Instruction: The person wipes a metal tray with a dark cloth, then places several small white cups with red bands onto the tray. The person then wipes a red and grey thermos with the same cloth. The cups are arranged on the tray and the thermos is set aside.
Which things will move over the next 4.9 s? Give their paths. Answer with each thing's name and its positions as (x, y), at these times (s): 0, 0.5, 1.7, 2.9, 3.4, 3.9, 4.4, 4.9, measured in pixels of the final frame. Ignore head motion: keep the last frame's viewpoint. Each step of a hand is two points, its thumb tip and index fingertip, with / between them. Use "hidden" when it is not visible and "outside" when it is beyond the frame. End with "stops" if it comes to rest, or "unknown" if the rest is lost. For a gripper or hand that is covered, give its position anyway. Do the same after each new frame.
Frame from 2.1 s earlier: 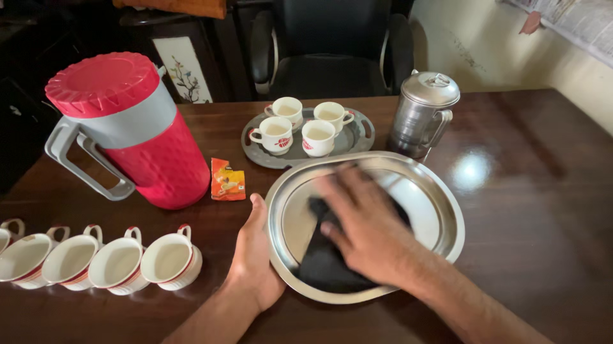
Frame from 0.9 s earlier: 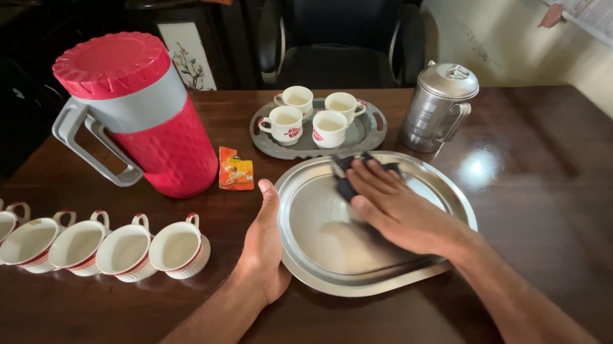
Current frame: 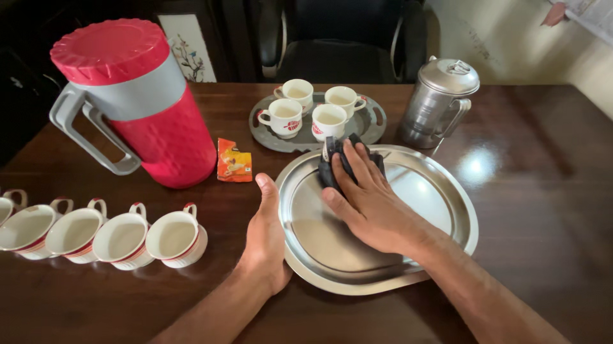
oval steel tray: (376, 220) (379, 225) (370, 206) (369, 208) (366, 210) (364, 210) (365, 210) (376, 216)
dark cloth: (347, 164) (308, 183) (318, 253) (368, 210) (377, 206) (408, 184) (392, 174) (316, 227)
left hand: (259, 179)/(304, 186) (248, 177)/(293, 184) (253, 179)/(305, 193) (271, 177)/(301, 186) (268, 179)/(299, 186) (267, 176)/(290, 186) (269, 176)/(295, 188) (269, 176)/(300, 197)
right hand: (328, 191)/(339, 157) (300, 220)/(297, 163) (315, 276)/(288, 243) (370, 190)/(382, 169) (369, 246)/(362, 202) (399, 192)/(397, 176) (387, 186)/(383, 151) (317, 251)/(304, 239)

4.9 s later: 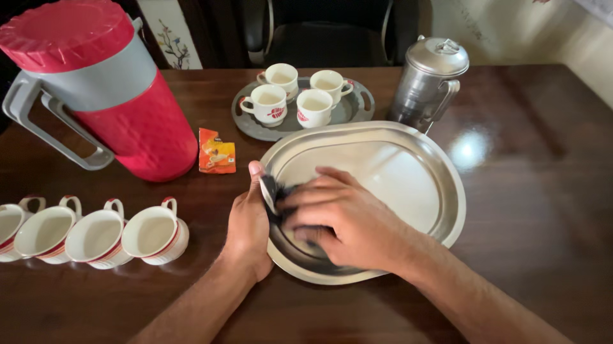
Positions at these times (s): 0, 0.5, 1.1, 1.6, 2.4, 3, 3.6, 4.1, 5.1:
oval steel tray: (362, 203) (358, 204) (354, 203) (347, 201) (346, 199) (346, 221) stops
dark cloth: (292, 215) (408, 151) (356, 183) (486, 157) (516, 197) stops
white cup with red band: (155, 235) (155, 235) (155, 235) (155, 235) (155, 235) (155, 235) (155, 235) (155, 235) (142, 230)
left hand: (251, 165)/(285, 185) (255, 165)/(286, 182) (260, 169)/(288, 182) (262, 178)/(249, 169) (253, 179)/(246, 161) (252, 192)/(239, 181) (260, 180)/(257, 152) (214, 195)/(200, 164) (146, 259)/(138, 206)
right hand: (300, 240)/(287, 228) (386, 159)/(396, 152) (344, 192)/(329, 163) (463, 148)/(464, 139) (424, 178)/(437, 160) (415, 192)/(427, 184) (341, 178)/(345, 157) (248, 207)/(234, 192) (173, 246)/(159, 237)

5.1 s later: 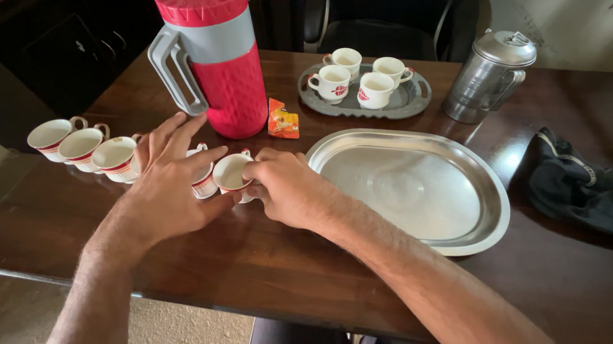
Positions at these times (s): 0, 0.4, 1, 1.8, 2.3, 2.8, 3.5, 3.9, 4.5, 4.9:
white cup with red band: (235, 176) (246, 150) (351, 137) (358, 150) (354, 150) (351, 148) stops
left hand: (235, 201)/(234, 155) (253, 177)/(237, 126) (364, 163)/(339, 119) (362, 174)/(350, 134) (352, 179)/(341, 136) (349, 176)/(340, 135) (352, 177)/(339, 120) (333, 137)/(320, 107) (207, 140)/(198, 127) (172, 158)/(180, 146)
right hand: (257, 195)/(246, 184) (271, 169)/(263, 158) (373, 156)/(365, 143) (376, 166)/(369, 150) (368, 171)/(373, 120) (366, 171)/(369, 124) (364, 169)/(373, 121) (356, 146)/(360, 102) (255, 177)/(243, 144) (201, 199)/(193, 169)

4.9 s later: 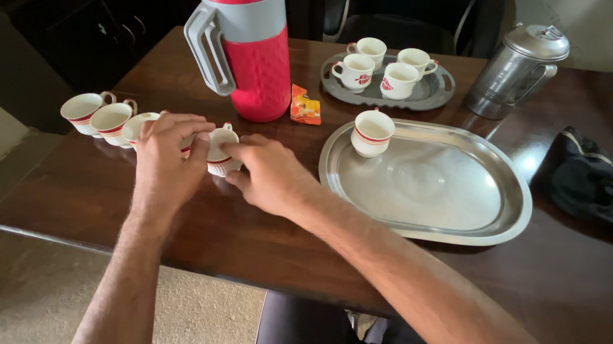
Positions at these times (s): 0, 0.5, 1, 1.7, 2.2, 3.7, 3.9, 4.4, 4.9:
white cup with red band: (222, 153) (238, 138) (341, 90) (440, 101) (433, 118) (426, 140) stops
left hand: (203, 137)/(211, 126) (219, 116)/(221, 102) (337, 102)/(323, 66) (441, 112)/(437, 83) (423, 133)/(424, 108) (408, 166)/(415, 130) (409, 166)/(416, 133) (417, 162)/(419, 122) (401, 162)/(405, 94)
right hand: (229, 178)/(223, 148) (245, 161)/(247, 149) (345, 119)/(354, 96) (445, 122)/(456, 100) (439, 139)/(447, 116) (437, 157)/(442, 139) (438, 156)/(443, 138) (443, 152)/(453, 117) (449, 145)/(463, 109)

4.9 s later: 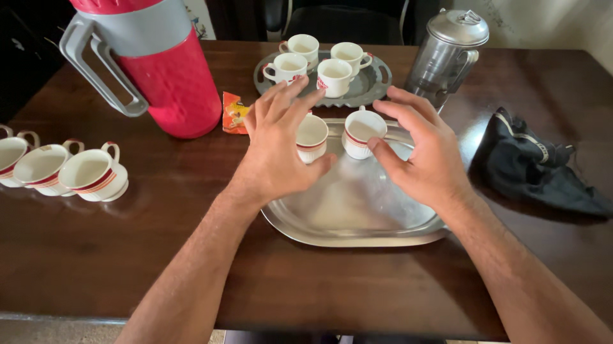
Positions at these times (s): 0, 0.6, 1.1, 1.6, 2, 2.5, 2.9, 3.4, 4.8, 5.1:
white cup with red band: (92, 175) (92, 175) (92, 175) (92, 175) (92, 175) (92, 175) (92, 175) (92, 173) (392, 96) (404, 123)
left hand: (328, 163)/(320, 93) (289, 152)/(276, 91) (198, 156)/(168, 113) (63, 163)/(47, 141) (17, 168)/(18, 149) (57, 176)/(60, 156) (66, 174)/(66, 157) (27, 174)/(34, 161) (387, 120)/(380, 77) (382, 151)/(379, 98)
right hand: (372, 142)/(378, 103) (334, 115)/(340, 74) (229, 140)/(219, 92) (109, 192)/(77, 139) (89, 211)/(56, 151) (97, 211)/(69, 153) (104, 202)/(86, 175) (89, 200)/(97, 176) (398, 114)/(409, 97) (409, 137)/(417, 121)

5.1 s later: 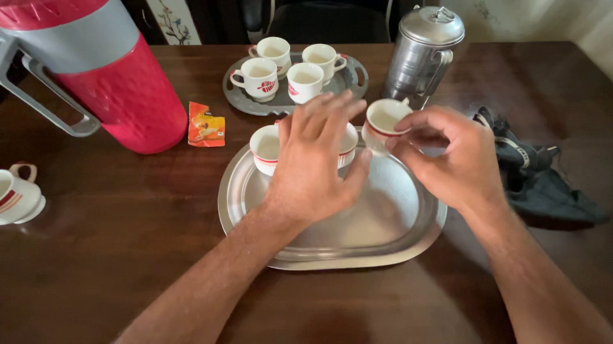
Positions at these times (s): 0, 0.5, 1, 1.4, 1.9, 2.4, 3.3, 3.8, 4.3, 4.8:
white cup with red band: (387, 125) (391, 149) (393, 149) (396, 150) (393, 147) stops
white cup with red band: (15, 197) (15, 197) (15, 197) (15, 197) (15, 197) (15, 197) (15, 197) (15, 197) (14, 188) (27, 181)
left hand: (363, 157)/(357, 102) (356, 169)/(359, 142) (356, 174)/(359, 143) (356, 172)/(355, 141) (330, 131)/(333, 104) (240, 108)/(246, 86) outside outside outside outside
right hand: (392, 142)/(399, 124) (400, 168)/(402, 151) (393, 164)/(402, 132) (390, 162)/(401, 125) (416, 122)/(428, 93) (395, 85)/(403, 64) (23, 191)/outside outside outside outside/(15, 194)

